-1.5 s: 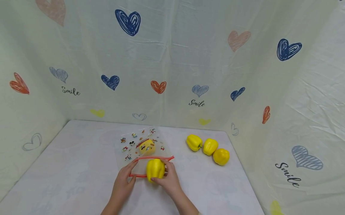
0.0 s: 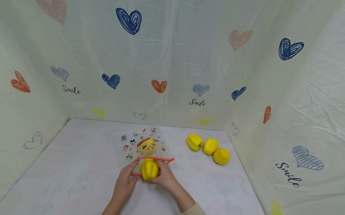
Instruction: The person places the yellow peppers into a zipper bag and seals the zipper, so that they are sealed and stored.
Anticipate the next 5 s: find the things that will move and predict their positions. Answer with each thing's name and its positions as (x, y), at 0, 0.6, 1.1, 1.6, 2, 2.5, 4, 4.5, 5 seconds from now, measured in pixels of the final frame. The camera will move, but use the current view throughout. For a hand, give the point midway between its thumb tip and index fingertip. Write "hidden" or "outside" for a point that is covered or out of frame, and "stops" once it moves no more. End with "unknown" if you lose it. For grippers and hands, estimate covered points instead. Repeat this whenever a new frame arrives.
yellow bell pepper: (147, 146) (147, 146) (147, 146) (148, 144) (149, 142) (149, 140) (150, 134) stops
yellow bell pepper: (150, 169) (148, 166) (147, 163) (146, 160) (145, 157) (144, 154) (144, 147) stops
right hand: (147, 171) (147, 168) (146, 167) (143, 162) (143, 158) (143, 156) (144, 146) (143, 145) (142, 155)

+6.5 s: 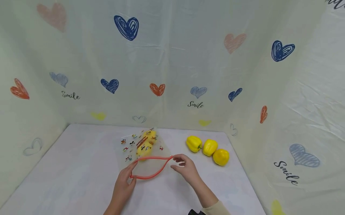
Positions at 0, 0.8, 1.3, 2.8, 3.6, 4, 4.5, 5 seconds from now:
yellow bell pepper: (221, 157) (221, 157) (220, 155) (220, 157) (220, 157) (220, 158) (220, 160) (211, 163)
right hand: (170, 163) (201, 156) (213, 154) (222, 154) (221, 155) (221, 156) (222, 159) (213, 162)

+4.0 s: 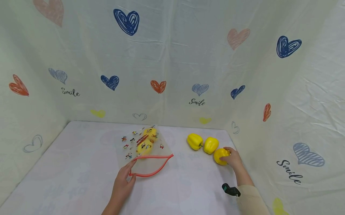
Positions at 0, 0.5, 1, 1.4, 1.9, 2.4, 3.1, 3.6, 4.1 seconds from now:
yellow bell pepper: (221, 156) (221, 159) (212, 161) (204, 164) (194, 167) (181, 170) (165, 170) (160, 167) (155, 167)
right hand: (223, 155) (224, 158) (214, 161) (205, 163) (194, 167) (181, 169) (164, 170) (159, 168) (155, 166)

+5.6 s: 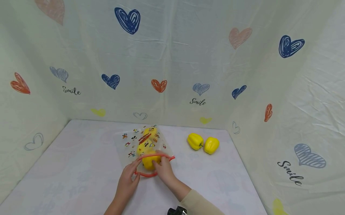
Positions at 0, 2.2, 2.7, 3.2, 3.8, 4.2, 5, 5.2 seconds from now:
yellow bell pepper: (145, 148) hidden (134, 135) stops
yellow bell pepper: (151, 161) hidden (140, 144) stops
left hand: (138, 169) (135, 167) (135, 167) (135, 167) (132, 165) (129, 165) stops

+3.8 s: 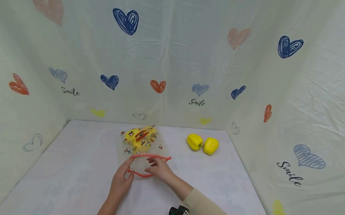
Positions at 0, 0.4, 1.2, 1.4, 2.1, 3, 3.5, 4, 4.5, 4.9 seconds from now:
right hand: (144, 167) (152, 170) (182, 161) (189, 160) (207, 155) (212, 147) (212, 146) (211, 147) (211, 147) (211, 150)

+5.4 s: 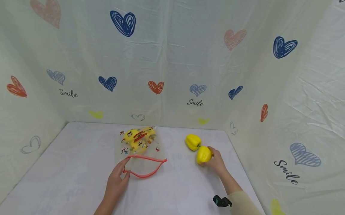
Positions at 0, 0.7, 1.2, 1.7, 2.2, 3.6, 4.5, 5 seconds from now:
yellow bell pepper: (204, 155) (192, 163) (182, 169) (171, 175) (160, 178) (147, 172) (145, 166) (145, 161)
right hand: (205, 156) (191, 165) (182, 169) (171, 175) (160, 178) (145, 170) (142, 165) (142, 161)

